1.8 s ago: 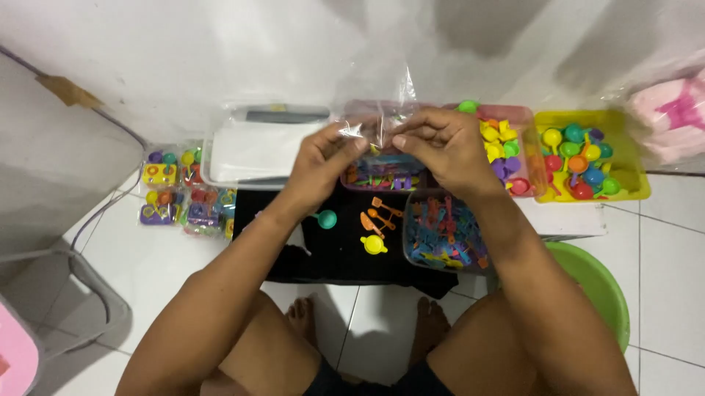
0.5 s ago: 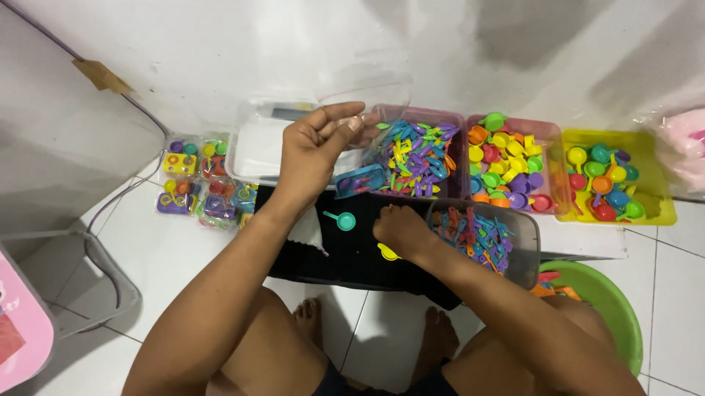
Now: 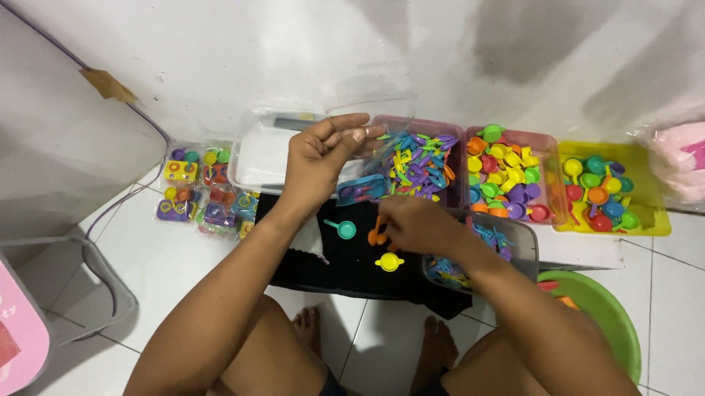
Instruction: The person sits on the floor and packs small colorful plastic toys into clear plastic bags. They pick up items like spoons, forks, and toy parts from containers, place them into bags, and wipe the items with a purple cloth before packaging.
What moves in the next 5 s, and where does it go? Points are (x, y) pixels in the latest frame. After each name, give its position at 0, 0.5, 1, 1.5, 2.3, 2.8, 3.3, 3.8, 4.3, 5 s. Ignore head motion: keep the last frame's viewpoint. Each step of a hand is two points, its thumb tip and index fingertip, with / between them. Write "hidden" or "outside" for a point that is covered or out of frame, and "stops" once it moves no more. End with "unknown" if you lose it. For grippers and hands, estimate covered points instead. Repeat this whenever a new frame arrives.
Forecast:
clear plastic bag: (369, 143) (424, 168) (421, 185) (425, 188) (407, 173) (407, 179) (417, 180) (418, 184) (420, 196) (432, 199)
blue toy stove: (361, 190) hidden hidden hidden (391, 204) (392, 217) (410, 209) (400, 231) (406, 231) (406, 234)
orange toy utensil set: (378, 232) (441, 138) (434, 170) (433, 185) (420, 160) (419, 157) (428, 153) (419, 154) (423, 165) (452, 148)
left hand: (359, 131)/(366, 113) (404, 169)/(416, 147) (411, 185)/(422, 159) (409, 182)/(426, 163) (394, 154)/(409, 137) (386, 151)/(398, 134) (408, 192)/(419, 176) (415, 179)/(416, 169) (419, 186)/(421, 179) (420, 203)/(422, 193)
right hand: (390, 228)/(389, 223) (470, 133)/(474, 129) (457, 156)/(452, 157) (443, 176)/(443, 165) (453, 147)/(450, 131) (446, 141)/(439, 147) (455, 133)/(447, 145) (449, 137)/(447, 134) (432, 156)/(440, 148) (463, 138)/(473, 140)

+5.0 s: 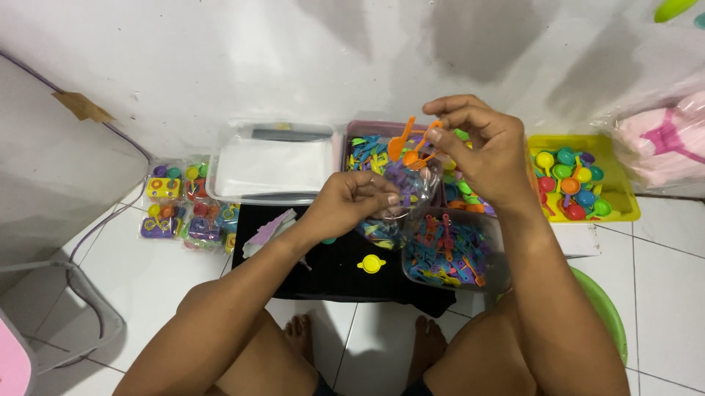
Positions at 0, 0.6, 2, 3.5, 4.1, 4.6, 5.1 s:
clear plastic bag: (403, 196) (403, 187) (405, 164) (406, 129) (399, 123) (396, 124) (401, 127)
blue toy stove: (381, 231) (382, 224) (391, 217) (393, 206) (391, 197) stops
orange toy utensil set: (413, 145) (400, 149) (398, 184) (395, 178) (389, 169) (393, 177) (392, 179)
left hand: (393, 201)/(396, 191) (393, 197)/(394, 170) (392, 209)/(398, 197) (390, 218)/(399, 198) (390, 209)/(396, 188) stops
right hand: (425, 135)/(436, 137) (415, 136)/(419, 144) (444, 111)/(421, 110) (402, 152)/(401, 142) (407, 150)/(404, 145) (396, 151)/(398, 150) (391, 159)/(397, 153)

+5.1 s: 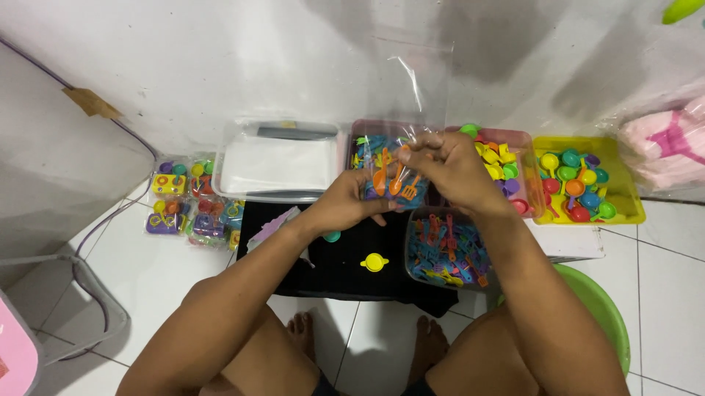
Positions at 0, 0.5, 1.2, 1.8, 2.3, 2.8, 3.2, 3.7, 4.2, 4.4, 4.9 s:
clear plastic bag: (405, 126) (413, 119) (408, 128) (420, 125) (413, 130) (400, 125) (423, 113) (370, 150) (342, 135) (345, 138) (352, 145)
blue toy stove: (397, 192) (397, 195) (395, 194) (395, 192) (395, 192) (394, 188) (399, 179) (379, 194) (342, 191) stops
yellow toy pot: (374, 262) (374, 262) (374, 262) (374, 262) (374, 262) (374, 262) (374, 262) (374, 262) (374, 262) (371, 253) (363, 230)
left hand: (392, 206)/(399, 189) (394, 208)/(403, 188) (392, 205)/(399, 186) (390, 207)/(401, 182) (395, 210)/(400, 168) (394, 194)/(394, 168) (405, 195)/(358, 124) (360, 151)/(365, 123) (333, 140)/(343, 129) (333, 139)/(345, 134) (339, 148)/(348, 141)
right hand: (395, 157)/(401, 152) (411, 144)/(409, 143) (391, 166)/(395, 158) (407, 144)/(396, 145) (401, 175)/(401, 173) (417, 149)/(414, 148) (419, 139)/(422, 135) (372, 191)/(365, 140) (372, 264)/(367, 259) (371, 260)/(366, 259) (375, 212)/(384, 226)

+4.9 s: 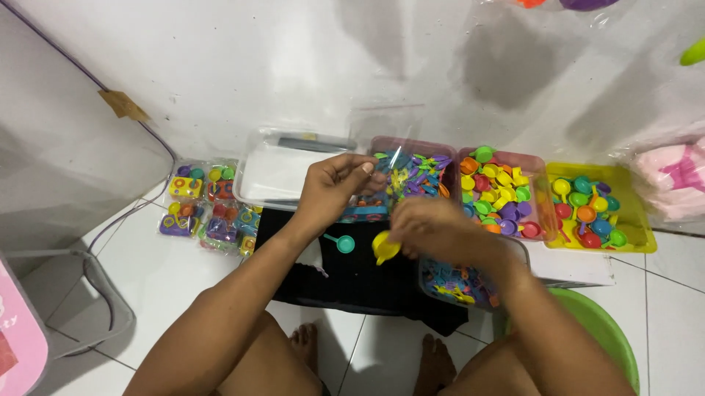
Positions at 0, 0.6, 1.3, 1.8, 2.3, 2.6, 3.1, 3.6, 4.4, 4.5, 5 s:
clear plastic bag: (380, 163) (415, 216) (420, 219) (422, 219) (417, 214) (420, 214) (425, 197) (424, 178) (428, 173) (425, 168) (410, 159)
blue toy stove: (365, 211) (385, 247) (391, 250) (392, 250) (394, 248) (399, 247) (410, 240) (408, 234) (412, 228) (411, 228) (406, 221)
yellow toy pot: (386, 246) (450, 175) (439, 188) (438, 193) (425, 192) (430, 193) (414, 200) (412, 176) (415, 200) (413, 213) (402, 202)
left hand: (367, 165)/(376, 159) (405, 216)/(409, 210) (409, 221)/(413, 218) (408, 219)/(415, 215) (408, 213)/(413, 205) (415, 222)/(416, 203) (416, 237)/(420, 225) (410, 221)/(418, 201) (410, 235)/(420, 216) (407, 234)/(416, 213) (401, 224)/(407, 204)
right hand: (399, 229)/(406, 244) (465, 172)/(470, 173) (450, 185)/(452, 188) (447, 187)/(450, 192) (423, 218)/(430, 187) (433, 181)/(438, 187) (449, 168)/(449, 180) (418, 186)/(462, 131) (424, 181)/(440, 140) (419, 181)/(426, 159) (405, 202)/(412, 193)

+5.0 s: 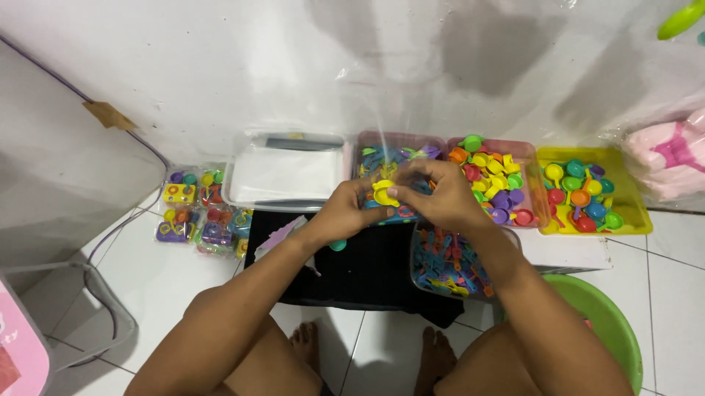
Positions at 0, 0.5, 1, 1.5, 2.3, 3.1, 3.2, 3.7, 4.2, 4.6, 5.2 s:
clear plastic bag: (391, 148) (384, 142) (356, 126) (329, 120) (364, 151) (412, 200) (413, 201) (412, 196) (410, 188) (410, 179) (401, 154)
blue toy stove: (391, 211) (379, 205) (361, 193) (338, 181) (344, 219) (377, 251) (377, 251) (380, 248) (381, 242) (386, 234) (393, 211)
yellow toy pot: (386, 192) (373, 187) (342, 171) (320, 156) (333, 192) (372, 221) (373, 220) (375, 217) (377, 210) (377, 203) (378, 185)
teal toy frying pan: (338, 244) (338, 244) (338, 244) (330, 236) (463, 149) (484, 115) (479, 121) (462, 131) (457, 125) (427, 150) (391, 138)
left hand: (388, 215)/(392, 195) (383, 212)/(383, 182) (358, 187)/(359, 164) (337, 164)/(335, 157) (347, 206)/(352, 197) (383, 234)/(389, 228) (383, 234)/(390, 227) (379, 234)/(387, 226) (383, 228)/(388, 219) (388, 218)/(396, 196) (393, 198)/(396, 171)
right hand: (388, 193)/(395, 183) (381, 176)/(384, 167) (409, 144)/(402, 147) (337, 251)/(335, 244) (470, 158)/(474, 135) (487, 112)/(482, 95) (481, 118)/(474, 100) (464, 122)/(455, 112) (463, 117)/(460, 102) (462, 104)/(448, 117) (425, 156)/(425, 134)

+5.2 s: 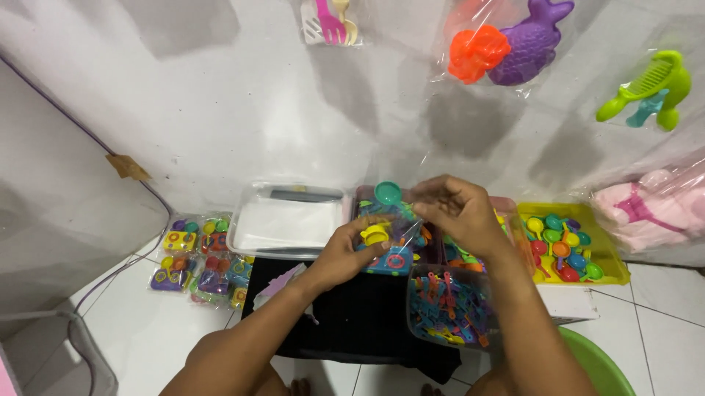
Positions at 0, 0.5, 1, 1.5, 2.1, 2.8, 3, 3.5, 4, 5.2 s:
clear plastic bag: (397, 209) (399, 197) (407, 197) (406, 195) (403, 197) (402, 216) (402, 211) (400, 211) (399, 209) (394, 188)
blue toy stove: (389, 260) (395, 244) (401, 250) (399, 247) (399, 247) (397, 253) (398, 253) (398, 249) (400, 251) (392, 246)
yellow toy pot: (376, 235) (388, 229) (396, 234) (392, 231) (387, 234) (389, 242) (389, 240) (386, 233) (386, 236) (379, 230)
teal toy frying pan: (389, 195) (383, 208) (392, 212) (395, 208) (389, 213) (394, 224) (393, 221) (387, 212) (389, 214) (384, 209)
left hand: (389, 248)/(391, 224) (384, 217)/(393, 210) (395, 218)/(402, 219) (390, 213)/(390, 196) (384, 211)/(384, 196) (392, 219)/(394, 207) (390, 218)/(394, 203) (378, 208)/(380, 198) (377, 210)/(378, 203) (365, 203)/(369, 210)
right hand: (417, 211)/(417, 192) (418, 203)/(418, 196) (418, 201)/(421, 191) (419, 198)/(421, 195) (423, 196)/(422, 198) (412, 219)/(412, 208) (411, 209)/(413, 201) (403, 208)/(413, 197) (412, 204)/(419, 193) (401, 217)/(405, 210)

